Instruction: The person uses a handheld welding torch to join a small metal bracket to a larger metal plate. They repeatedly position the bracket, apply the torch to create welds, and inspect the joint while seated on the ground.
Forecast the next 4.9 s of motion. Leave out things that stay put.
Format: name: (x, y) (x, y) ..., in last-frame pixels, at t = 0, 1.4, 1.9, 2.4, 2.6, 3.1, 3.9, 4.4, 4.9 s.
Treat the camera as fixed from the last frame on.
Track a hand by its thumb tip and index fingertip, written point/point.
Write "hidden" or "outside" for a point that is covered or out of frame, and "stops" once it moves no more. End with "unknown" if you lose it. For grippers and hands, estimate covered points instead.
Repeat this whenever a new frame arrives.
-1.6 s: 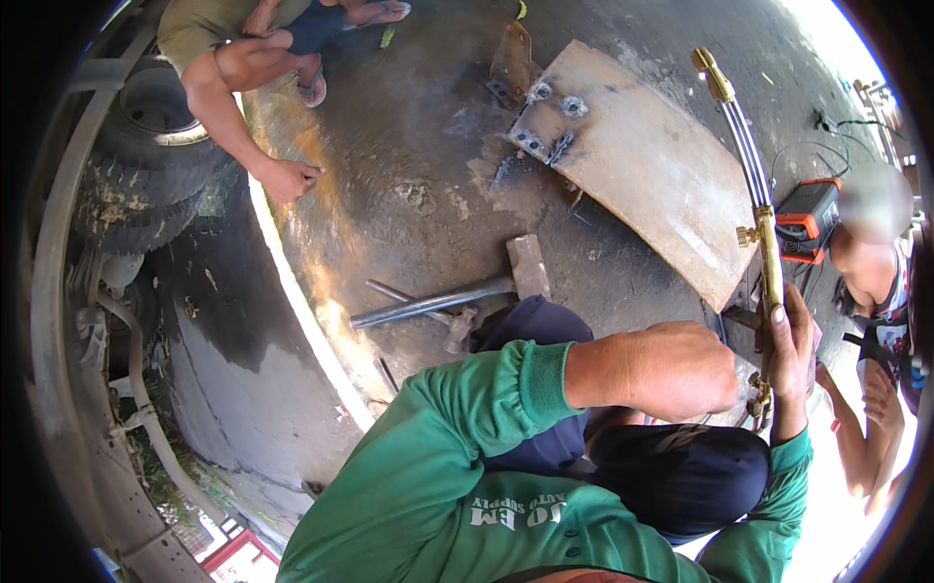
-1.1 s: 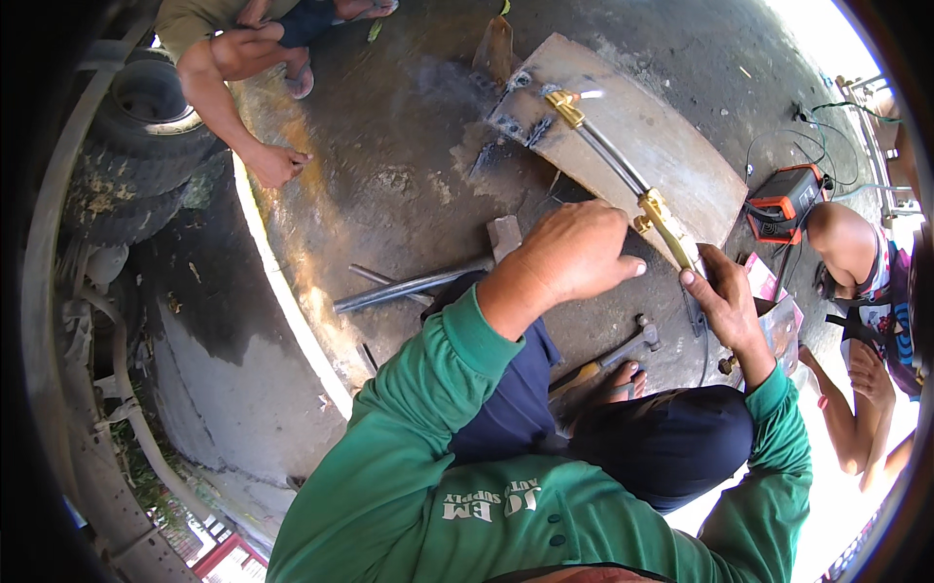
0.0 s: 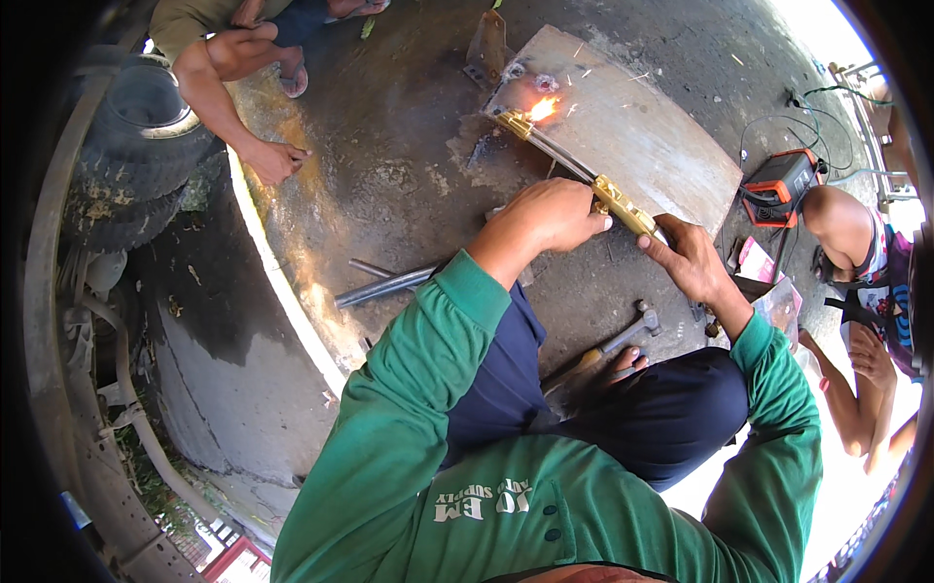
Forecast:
brass gas cutting torch: (606, 191) (610, 185) (695, 130) (716, 163) (719, 165) (721, 169) (716, 173) (711, 168) (706, 167)
small rusty metal bracket: (486, 50) (486, 50) (486, 50) (478, 46) (456, 34) (525, 71) (531, 73) (529, 77) (522, 73)
left hand: (604, 222)/(579, 213) (609, 212)/(586, 202) (483, 58)/(476, 52) (448, 26)/(452, 20) (426, 16)/(427, 8) (496, 29)/(501, 20) (511, 26)/(520, 23) (507, 35)/(518, 32) (504, 30)/(514, 27)
right hand: (640, 240)/(655, 231) (643, 226)/(654, 229) (709, 206)/(714, 191) (733, 239)/(733, 230) (734, 238)/(731, 230) (732, 249)/(729, 237) (732, 252)/(726, 239) (725, 243)/(721, 233) (723, 242)/(719, 233)

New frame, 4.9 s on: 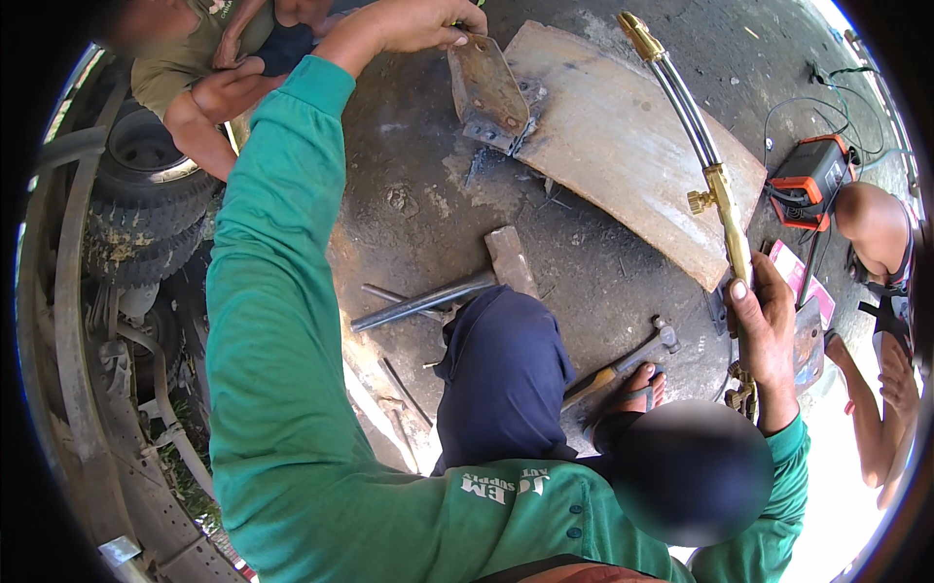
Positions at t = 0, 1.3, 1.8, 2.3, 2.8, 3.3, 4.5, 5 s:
brass gas cutting torch: (717, 181) (704, 180) (701, 179) (695, 177) (693, 170) (696, 169) (669, 190) (694, 209)
small rusty metal bracket: (489, 92) (495, 91) (497, 92) (499, 88) (492, 91) (488, 87) (377, 130) (377, 130)
left hand: (466, 43)/(478, 37) (468, 43)/(482, 38) (472, 44)/(482, 36) (463, 22)/(476, 8) (466, 30)/(471, 20) (467, 39)/(470, 25) (533, 314)/(510, 296) (600, 303)/(585, 283)
right hand: (731, 279)/(734, 257) (722, 278)/(724, 261) (719, 278)/(723, 262) (714, 275)/(719, 261) (695, 282)/(713, 262) (701, 275)/(709, 258) (701, 261)/(689, 252) (718, 282)/(699, 274)

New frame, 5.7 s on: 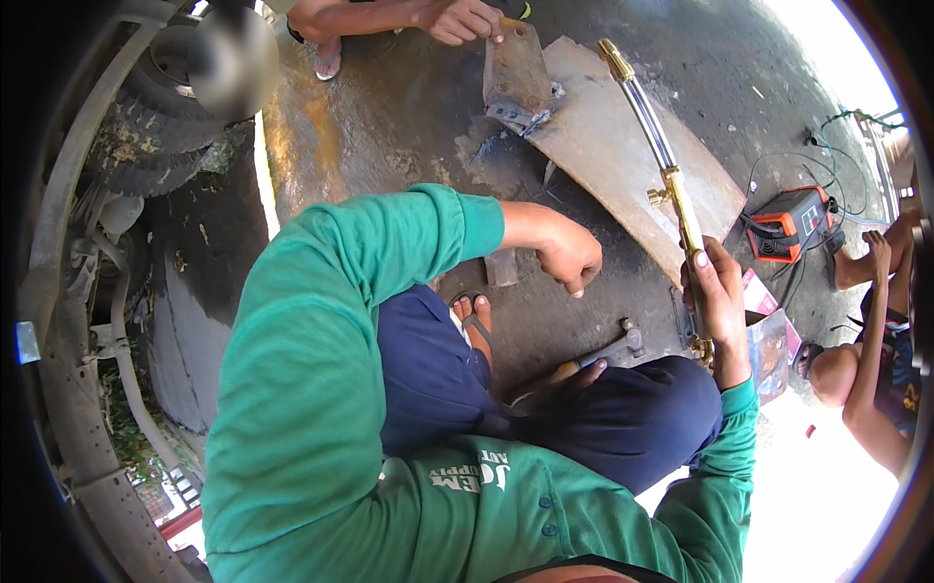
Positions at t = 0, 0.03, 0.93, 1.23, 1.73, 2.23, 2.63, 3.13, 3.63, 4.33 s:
brass gas cutting torch: (673, 184) (672, 180) (666, 132) (710, 133) (737, 161) (697, 176) (623, 196) (603, 198) (603, 192) (604, 188)
small pink lighter: hidden hidden hidden hidden hidden hidden (521, 231) (541, 251) stops
left hand: (572, 298)/(569, 283) (574, 299)/(571, 284) (587, 263)/(584, 258) (558, 236)/(547, 222) (554, 318)/(563, 306) (553, 160)/(538, 172) (590, 214)/(592, 233) (594, 206)/(602, 226) stops
right hand: (696, 251)/(682, 248) (696, 248)/(683, 244) (698, 202)/(696, 214) (718, 197)/(723, 194) (753, 205)/(735, 220) (697, 214)/(712, 229) (643, 252)/(664, 237) (628, 246)/(649, 238) (627, 238)/(648, 236) (628, 234)/(645, 235)

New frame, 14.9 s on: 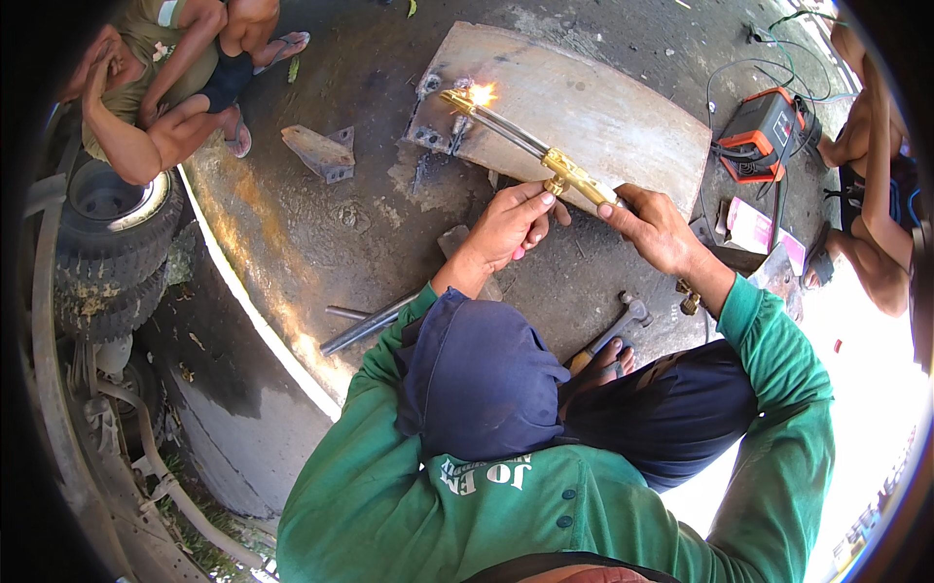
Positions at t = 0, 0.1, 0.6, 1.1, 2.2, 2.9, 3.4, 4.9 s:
small pink lighter: (518, 254) (518, 253) (519, 254) (519, 254) (518, 253) (464, 278) (501, 266) (506, 262)
left hand: (549, 192)/(565, 209) (549, 194)/(565, 204) (549, 197)/(564, 205) (549, 195)/(564, 202) (548, 190)/(565, 208) (467, 244)/(476, 236) (539, 219)/(549, 196) (545, 215)/(550, 192)

